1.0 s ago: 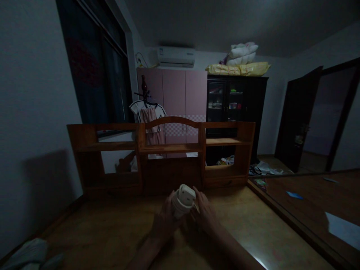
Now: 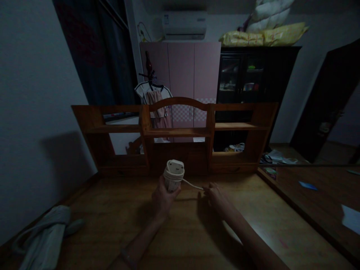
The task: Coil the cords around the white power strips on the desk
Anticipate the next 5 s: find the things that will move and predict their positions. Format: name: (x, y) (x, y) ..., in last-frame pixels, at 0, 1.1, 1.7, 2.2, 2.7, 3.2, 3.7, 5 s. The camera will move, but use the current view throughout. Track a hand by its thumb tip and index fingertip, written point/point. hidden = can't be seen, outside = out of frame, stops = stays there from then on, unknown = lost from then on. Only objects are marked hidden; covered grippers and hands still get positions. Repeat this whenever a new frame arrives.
cream-white power strip with cord: (173, 178) (180, 190) (200, 210) (199, 205) (186, 187) (187, 185) (184, 187) (181, 195)
left hand: (178, 185)/(166, 175) (180, 191)/(189, 181) (200, 222)/(204, 201) (197, 219)/(196, 191) (189, 195)/(181, 176) (190, 193)/(180, 174) (188, 188)/(180, 178) (181, 182)/(188, 188)
right hand: (209, 193)/(205, 192) (200, 197)/(198, 197) (210, 191)/(218, 192) unknown

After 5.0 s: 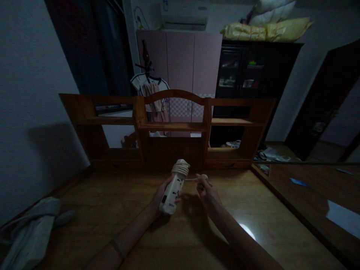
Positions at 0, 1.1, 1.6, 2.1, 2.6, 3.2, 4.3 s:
cream-white power strip with cord: (174, 188) (181, 182) (186, 190) (188, 198) (190, 201) (190, 201) (188, 196)
left hand: (174, 176)/(182, 182) (184, 187)/(176, 177) (187, 188)/(181, 178) (185, 186)/(185, 179) (187, 188)/(185, 180) (185, 185)/(186, 179) (183, 182)/(183, 178)
right hand: (201, 177)/(197, 180) (185, 188)/(189, 179) (191, 184)/(191, 177) (192, 187)/(192, 181) (194, 187)/(194, 181) (192, 186)/(196, 181) (194, 181)/(194, 178)

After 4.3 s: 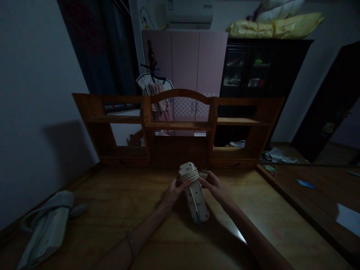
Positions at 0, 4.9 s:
cream-white power strip with cord: (194, 194) (255, 184)
white power strip with blue sockets and cord: (49, 228) (193, 186)
left hand: (189, 180)/(189, 176) (186, 186)/(197, 178)

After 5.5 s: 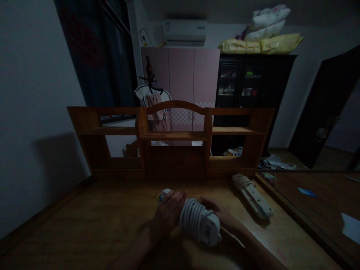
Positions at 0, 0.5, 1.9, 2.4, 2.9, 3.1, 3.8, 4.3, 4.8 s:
white power strip with blue sockets and cord: (190, 216) (182, 192) (176, 191) (162, 181) (164, 187) (167, 185) (194, 213) (177, 186) (192, 207)
left hand: (180, 208)/(187, 195) (181, 198)/(175, 178) (173, 197)/(173, 179) (169, 186)/(160, 181) (172, 189)/(164, 182) (175, 190)/(165, 179) (185, 215)/(199, 203) (178, 196)/(169, 177) (185, 213)/(194, 196)
right hand: (203, 214)/(198, 208) (218, 190)/(218, 192) (220, 190)/(221, 189) (213, 190)/(214, 189) (211, 195)/(211, 197) (211, 195)/(211, 191) (211, 194)/(204, 192) (211, 192)/(209, 197) (221, 184)/(217, 182)

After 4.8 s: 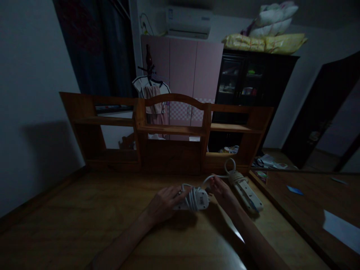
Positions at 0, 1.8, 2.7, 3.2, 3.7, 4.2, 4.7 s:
white power strip with blue sockets and cord: (187, 200) (193, 216) (191, 210) (181, 190) (185, 196) (165, 175) (183, 202)
left hand: (179, 205)/(190, 189) (184, 220)/(195, 204) (182, 212)/(193, 197) (176, 199)/(178, 177) (182, 205)/(182, 180) (170, 185)/(160, 168) (174, 200)/(188, 192)

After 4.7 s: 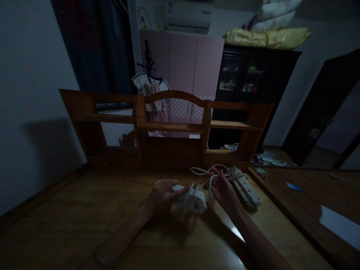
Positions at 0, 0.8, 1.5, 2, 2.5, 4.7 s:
white power strip with blue sockets and cord: (183, 197) (172, 176) (138, 177) (133, 183) (91, 269) outside
left hand: (174, 195)/(187, 187) (162, 186)/(168, 166) (144, 168)/(146, 173) (126, 171)/(146, 168) (72, 261)/(113, 250) unknown
right hand: (221, 171)/(214, 170) (221, 173)/(215, 180) (201, 183)/(200, 185) (185, 152)/(192, 157) (185, 181)/(190, 173) (184, 255)/(176, 242)

